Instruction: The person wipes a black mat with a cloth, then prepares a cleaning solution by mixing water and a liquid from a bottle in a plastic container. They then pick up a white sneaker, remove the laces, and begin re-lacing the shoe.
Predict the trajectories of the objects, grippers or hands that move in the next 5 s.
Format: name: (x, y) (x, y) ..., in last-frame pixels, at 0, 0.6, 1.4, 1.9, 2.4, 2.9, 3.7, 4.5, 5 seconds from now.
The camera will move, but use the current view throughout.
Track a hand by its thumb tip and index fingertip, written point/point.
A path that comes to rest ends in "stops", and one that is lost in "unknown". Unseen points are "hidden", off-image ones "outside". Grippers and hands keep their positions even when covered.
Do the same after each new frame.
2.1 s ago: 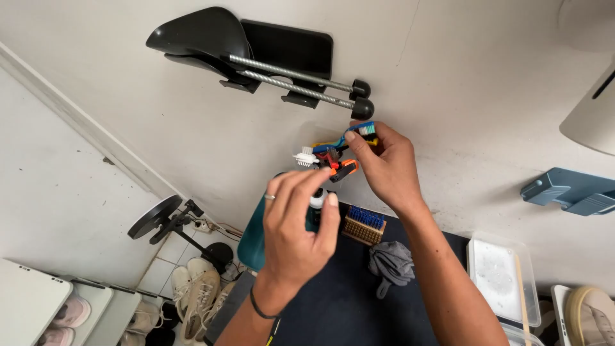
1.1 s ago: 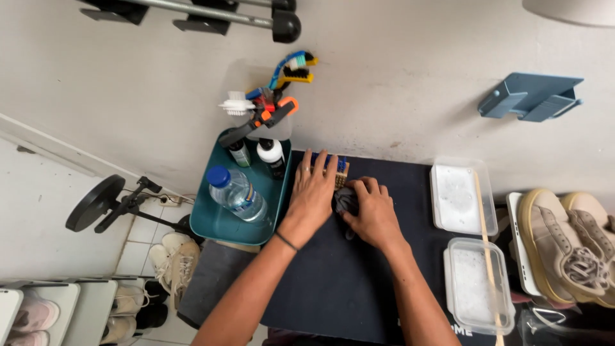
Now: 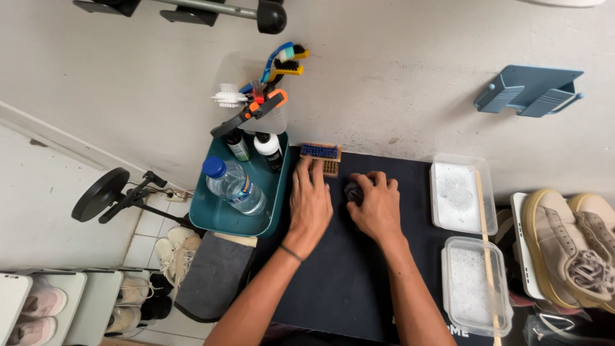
crumpled gray cloth: (354, 192) (337, 167) (333, 170) (356, 173) (353, 182) (388, 162) (359, 208) (314, 239) (322, 285)
left hand: (325, 187)/(321, 157) (267, 240)/(206, 218) (273, 224)/(210, 207) (279, 249)/(262, 243) (339, 200)/(331, 177) (312, 192)/(325, 180) (299, 191)/(323, 184) (285, 188)/(315, 183) (306, 194)/(327, 197)
right hand: (353, 206)/(355, 178) (324, 176)/(339, 145) (321, 179)/(335, 166) (351, 170)/(368, 154) (353, 197)/(357, 166) (385, 178)/(400, 153) (360, 223)/(367, 195) (321, 248)/(312, 225) (327, 297)/(321, 270)

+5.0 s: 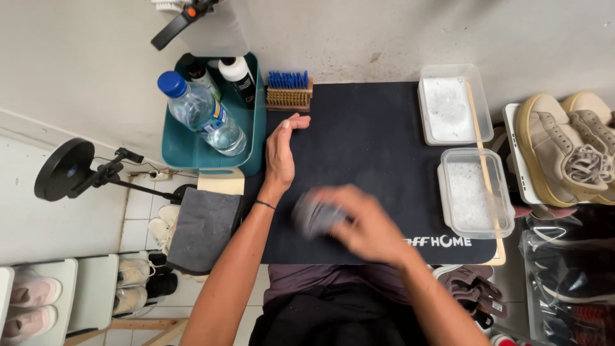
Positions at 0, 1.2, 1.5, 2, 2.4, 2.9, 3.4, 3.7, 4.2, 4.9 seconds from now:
crumpled gray cloth: (315, 214) (340, 200) (304, 307) (324, 232) (332, 240) (375, 154) (350, 84) (337, 92) (347, 87) (352, 83)
left hand: (284, 123)/(309, 126) (308, 135)/(323, 142) (319, 140)/(325, 145) (327, 147)/(323, 151) (351, 175)/(352, 153) (336, 292)/(338, 294) (347, 230)/(352, 210) (333, 178)/(335, 159) (349, 92)/(334, 62) (350, 94)/(351, 73)
right hand: (322, 224)/(312, 197) (345, 222)/(343, 192) (322, 311)/(295, 293) (333, 250)/(325, 227) (336, 266)/(334, 234) (383, 164)/(389, 143) (347, 98)/(359, 75) (355, 110)/(358, 95) (347, 106)/(360, 89) (364, 100)/(370, 95)

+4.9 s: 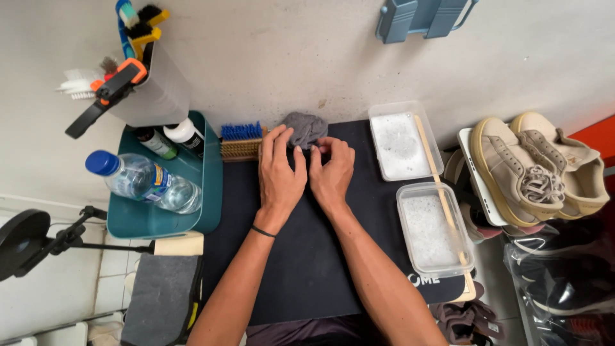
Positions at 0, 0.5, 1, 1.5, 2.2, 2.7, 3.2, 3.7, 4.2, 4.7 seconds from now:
clear rounded plastic container with tabs: (434, 229) (434, 229) (434, 229) (434, 229) (427, 232) (343, 215) (289, 205) (272, 200) stops
water bottle with blue cap: (149, 183) (149, 183) (149, 183) (149, 183) (149, 183) (149, 183) (149, 183) (149, 183) (149, 183) (109, 180)
left hand: (294, 147)/(292, 128) (303, 184)/(300, 162) (314, 187)/(311, 170) (340, 197)/(343, 186) (410, 243)/(400, 254) (328, 243)/(318, 255) (271, 231)/(267, 245) (252, 229)/(253, 239) (96, 225)/(80, 229) (101, 179)/(53, 167)
right hand: (314, 148)/(318, 143) (317, 165)/(320, 144) (324, 237)/(334, 204) (426, 254)/(417, 245) (473, 266)/(467, 272) (386, 240)/(390, 238) (328, 221)/(333, 224) (309, 214)/(314, 212) (303, 205)/(308, 206) (306, 208)/(309, 211)

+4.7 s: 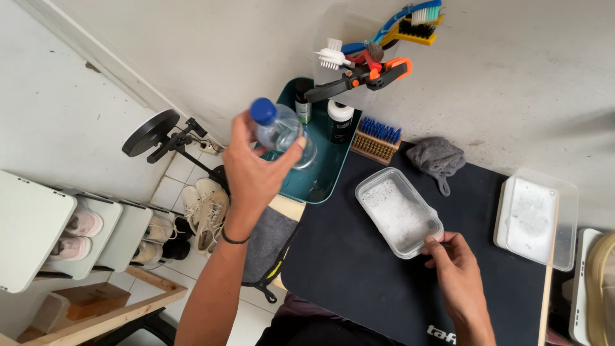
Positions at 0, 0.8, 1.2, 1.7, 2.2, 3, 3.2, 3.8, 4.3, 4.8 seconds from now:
crumpled gray cloth: (436, 158) (436, 158) (436, 158) (448, 164) (457, 164) (459, 175) stops
clear rounded plastic container with tabs: (399, 212) (411, 219) stops
water bottle with blue cap: (283, 133) (304, 179) (394, 158) (435, 145) (442, 129) stops
small bottle with green label: (304, 104) (304, 104) (304, 104) (304, 104) (304, 104) (306, 92) (309, 89) (296, 118) (347, 160) (473, 178)
white bottle with black label: (340, 119) (340, 119) (340, 119) (340, 119) (340, 119) (343, 117) (342, 116) (327, 134) (438, 163) (538, 185)
left hand: (304, 141)/(270, 111) (340, 200)/(278, 169) (423, 174)/(401, 128) (463, 160)/(453, 107) (470, 148)/(452, 101) (304, 108)/(306, 80) (308, 98)/(304, 77) (296, 125)/(296, 109) (360, 178)/(357, 158) (503, 191)/(514, 170)
right hand: (430, 238)/(428, 240) (363, 171)/(351, 148) (421, 143)/(422, 129) (457, 173)/(459, 161) (469, 169)/(480, 160) (347, 131)/(367, 110) (333, 124)/(352, 116) (314, 145)/(331, 120) (430, 178)/(474, 153) (535, 188)/(583, 180)

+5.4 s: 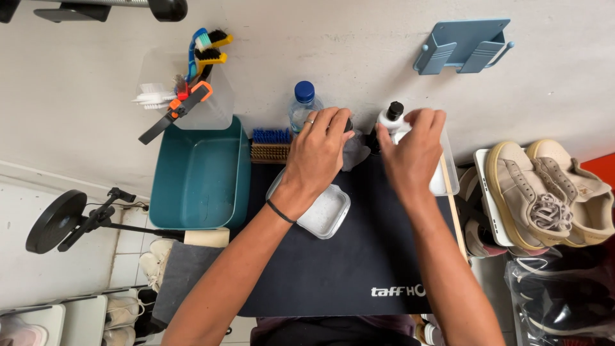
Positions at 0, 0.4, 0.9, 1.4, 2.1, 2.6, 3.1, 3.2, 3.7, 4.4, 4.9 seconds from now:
clear rounded plastic container with tabs: (319, 209) (319, 209) (319, 209) (311, 201) (280, 186) (222, 176) (198, 162) (200, 163) (203, 168) (213, 166) (219, 167)
left hand: (350, 130)/(345, 114) (349, 128)/(345, 112) (348, 128)/(352, 114) (265, 189)/(264, 176) (142, 224)/(143, 210) (144, 230)/(142, 216) (142, 224)/(146, 211) (141, 223)/(144, 210) (132, 219)/(125, 206) (149, 192)/(139, 177) (162, 198)/(154, 183)
right hand: (381, 130)/(408, 121) (350, 163)/(353, 147) (367, 164)/(370, 151) (341, 206)/(341, 213) (305, 198)/(304, 202) (228, 177)/(234, 182) (189, 199)/(200, 204) (192, 200)/(201, 206) (196, 198)/(198, 198) (199, 174)/(208, 178) (211, 173)/(211, 190)

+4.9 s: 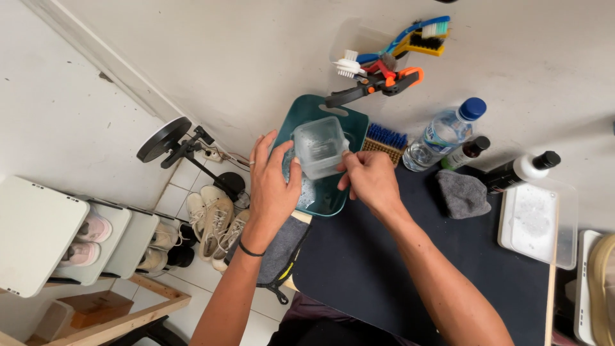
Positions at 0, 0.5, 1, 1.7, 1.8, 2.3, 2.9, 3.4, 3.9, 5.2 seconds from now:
clear rounded plastic container with tabs: (320, 147) (301, 152) stops
clear rectangular plastic container: (537, 222) (537, 222) (534, 218) (541, 262) (537, 266) (428, 224) (340, 170) (322, 160) (317, 155) (315, 154)
left hand: (295, 162)/(290, 144) (319, 176)/(320, 164) (496, 256)/(501, 256) (523, 281)/(512, 280) (516, 289)/(507, 288) (398, 262)/(388, 262) (309, 206)/(307, 210) (295, 181)/(301, 186) (290, 174)/(292, 180) (264, 228)/(261, 212)
right hand: (347, 156)/(337, 170) (438, 217)/(429, 221) (566, 257)/(562, 258) (582, 321)/(572, 305) (580, 332)/(572, 310) (479, 277)/(468, 259) (377, 195)/(374, 183) (338, 170)/(347, 147) (334, 171)/(340, 149) (288, 252)/(285, 239)

